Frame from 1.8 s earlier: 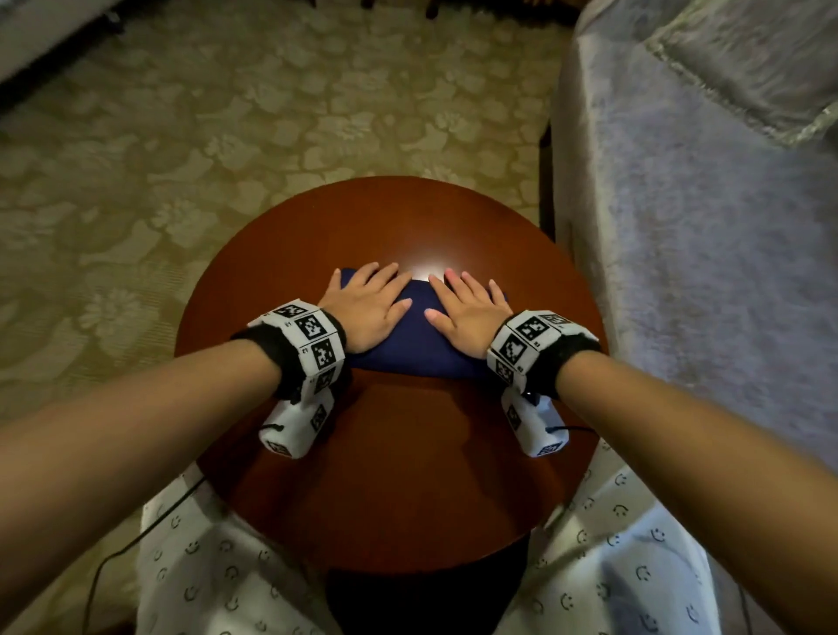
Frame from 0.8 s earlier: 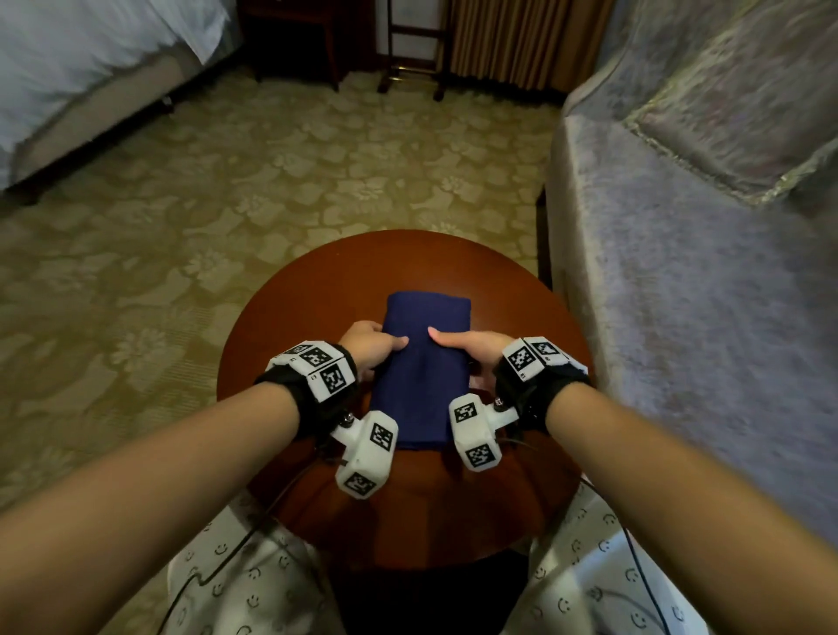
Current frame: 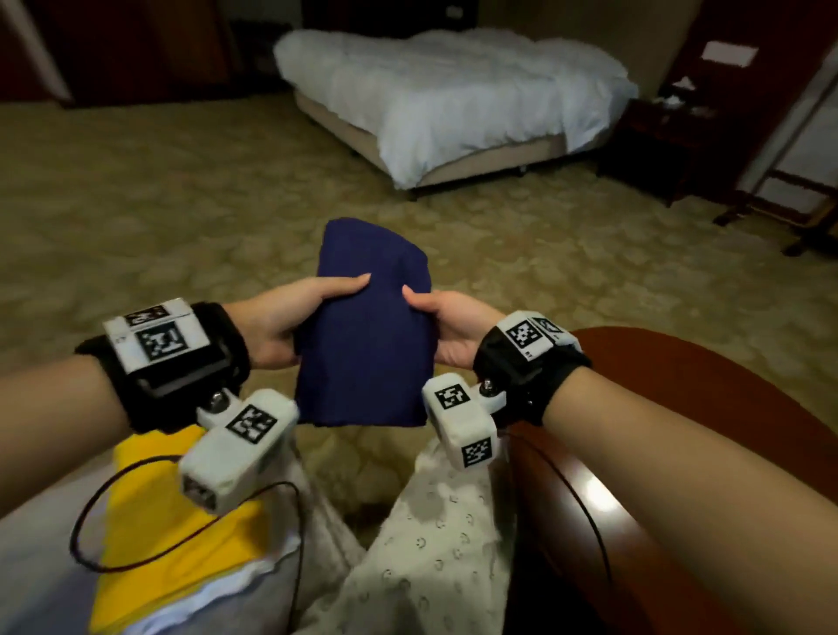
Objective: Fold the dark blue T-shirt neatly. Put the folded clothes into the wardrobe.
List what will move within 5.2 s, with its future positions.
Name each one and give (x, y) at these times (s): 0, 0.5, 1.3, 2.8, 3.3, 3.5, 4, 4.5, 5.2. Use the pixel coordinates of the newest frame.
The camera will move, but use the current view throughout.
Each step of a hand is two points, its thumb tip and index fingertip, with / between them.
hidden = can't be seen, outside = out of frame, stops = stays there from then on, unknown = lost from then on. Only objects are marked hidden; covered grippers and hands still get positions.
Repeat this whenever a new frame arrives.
dark blue T-shirt: (367, 325) (170, 459) (196, 479) (472, 328) outside outside hidden hidden hidden
folded yellow and white clothes stack: (177, 537) (177, 537) (177, 537) (447, 419) outside outside hidden hidden hidden
left hand: (375, 282)/(387, 304) (141, 434)/(169, 449) (168, 449)/(165, 472) (464, 313)/(471, 324) outside outside unknown
right hand: (402, 294)/(382, 304) (194, 411)/(185, 422) (203, 441)/(250, 443) (507, 311)/(482, 334) outside unknown

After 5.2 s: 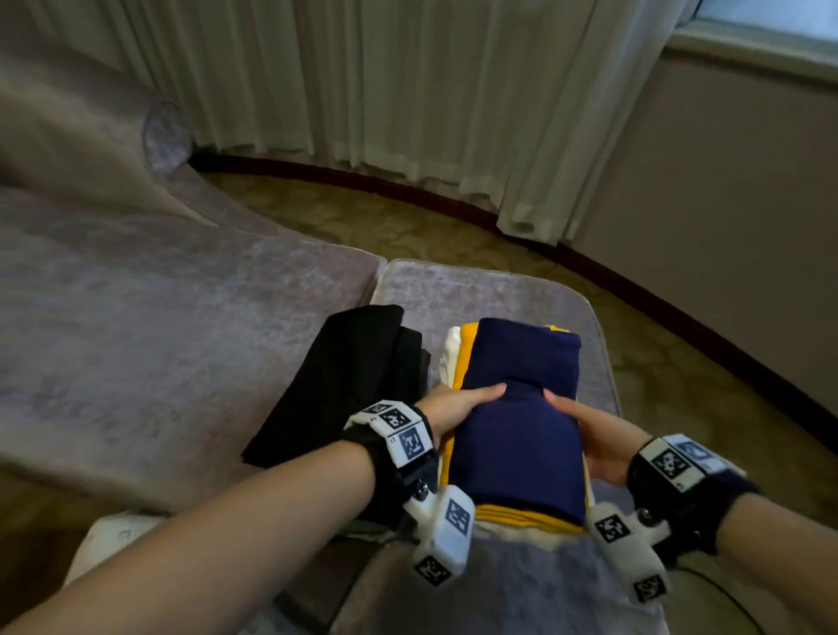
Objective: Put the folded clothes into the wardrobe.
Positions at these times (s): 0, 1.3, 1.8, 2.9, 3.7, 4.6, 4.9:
dark blue T-shirt: (519, 419) (474, 426) (477, 436) (235, 349) hidden hidden hidden
folded yellow and white clothes stack: (521, 524) (463, 528) (467, 537) (265, 472) hidden hidden hidden
black-topped stack of folded clothes: (343, 399) (357, 404) (368, 402) outside hidden hidden hidden
left hand: (510, 392)/(494, 403) (337, 364)/(342, 407) (355, 357)/(342, 409) outside/(56, 358) unknown
right hand: (533, 395)/(514, 405) (506, 420)/(477, 417) (499, 425)/(481, 431) (255, 322)/(252, 327) unknown

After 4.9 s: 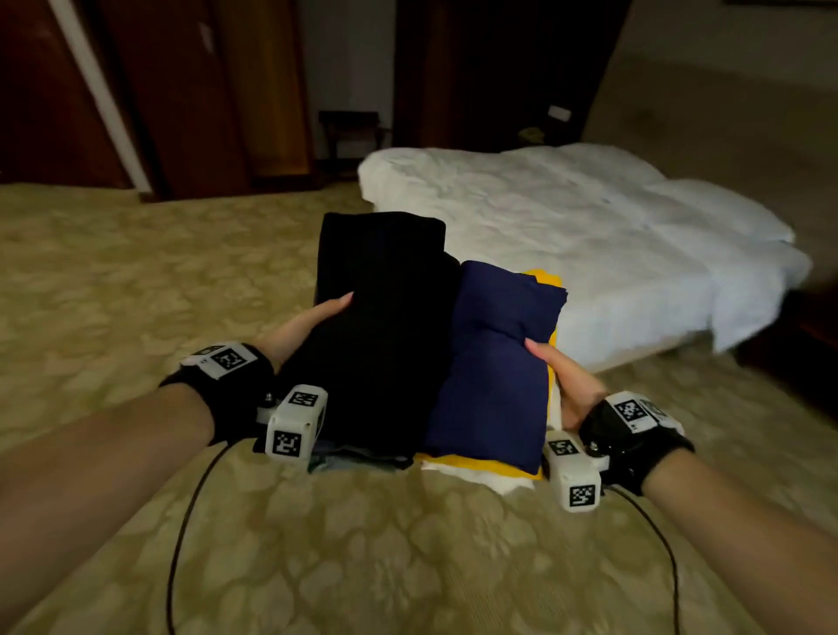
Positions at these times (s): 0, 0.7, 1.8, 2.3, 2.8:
dark blue T-shirt: (498, 364) (305, 132) (250, 35) outside outside
folded yellow and white clothes stack: (479, 471) (300, 170) (249, 62) (246, 21) outside
black-topped stack of folded clothes: (373, 338) (247, 117) (215, 32) (214, 4) outside
left hand: (359, 293)/(371, 311) (235, 89)/(248, 114) (206, 19)/(213, 24) outside outside
right hand: (513, 347)/(493, 343) (305, 109)/(312, 128) (253, 29)/(251, 31) outside outside

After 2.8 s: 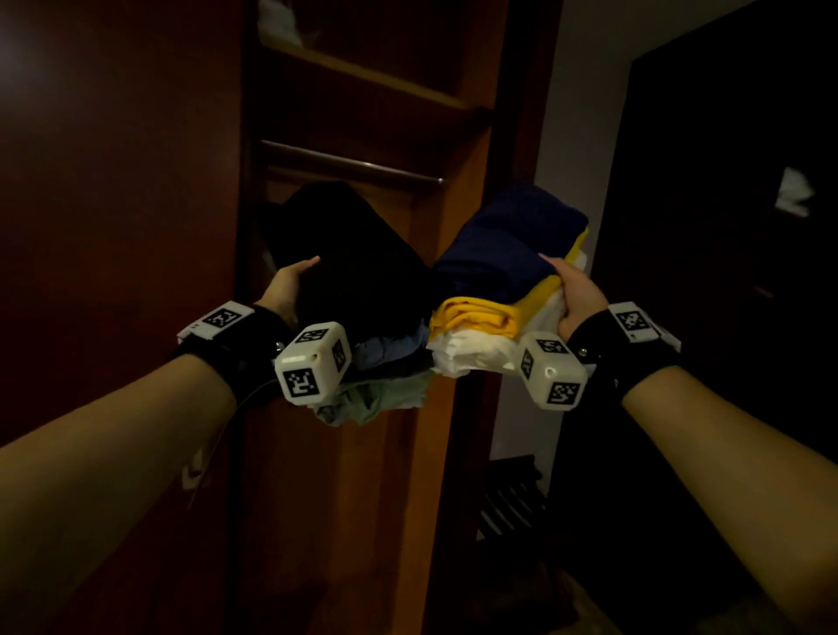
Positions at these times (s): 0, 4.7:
dark blue T-shirt: (508, 249) (388, 56)
folded yellow and white clothes stack: (479, 330) (395, 69)
black-topped stack of folded clothes: (354, 295) (352, 174)
left hand: (315, 257)/(343, 265) (327, 143)/(339, 149)
right hand: (531, 253)/(523, 256) (392, 74)/(385, 48)

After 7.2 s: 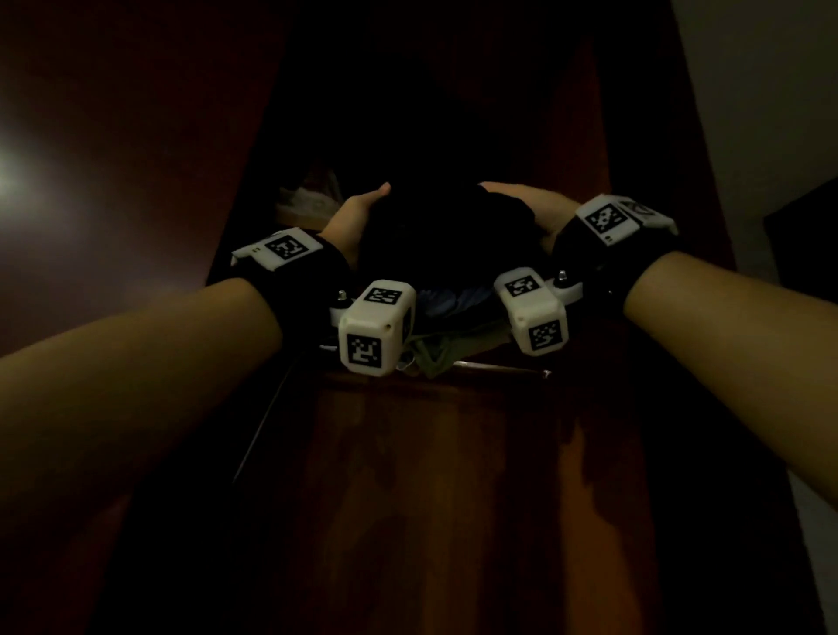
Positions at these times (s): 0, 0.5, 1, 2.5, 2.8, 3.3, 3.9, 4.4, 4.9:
black-topped stack of folded clothes: (445, 262) (474, 169) (447, 199) (457, 215) (457, 213) (473, 219) (451, 217) (445, 216) (458, 221)
left hand: (389, 192)/(411, 195) (432, 95)/(452, 103) (394, 150)/(378, 156) (459, 230)/(451, 187) (447, 223)/(451, 209) (447, 224)/(447, 196) (441, 221)/(431, 215) (425, 228)/(416, 230) (428, 212)/(425, 221)

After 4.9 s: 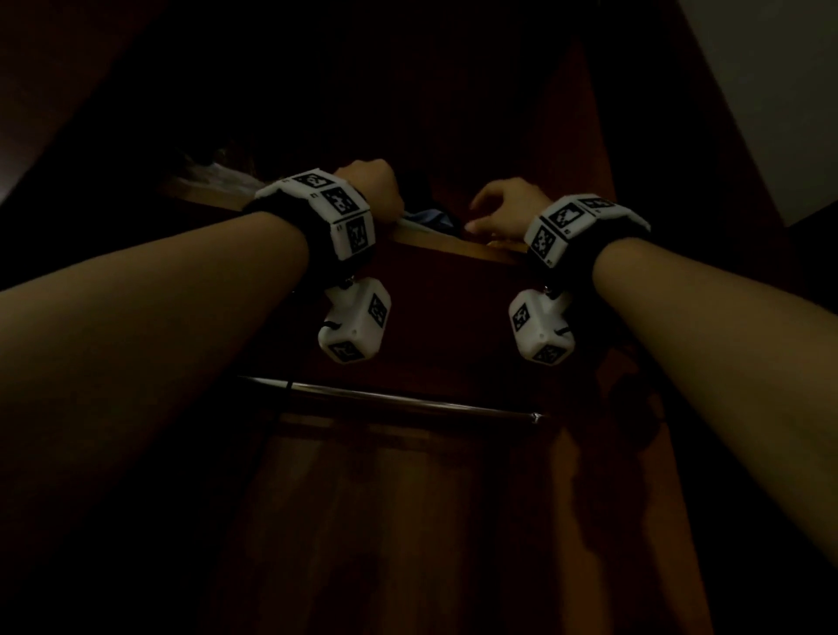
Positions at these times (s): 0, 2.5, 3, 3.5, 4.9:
black-topped stack of folded clothes: (429, 215) (422, 212) (418, 212) (415, 212) (404, 205)
left hand: (390, 200)/(386, 212) (373, 215)/(368, 208) unknown
right hand: (465, 227)/(468, 210) (463, 206)/(464, 194) unknown

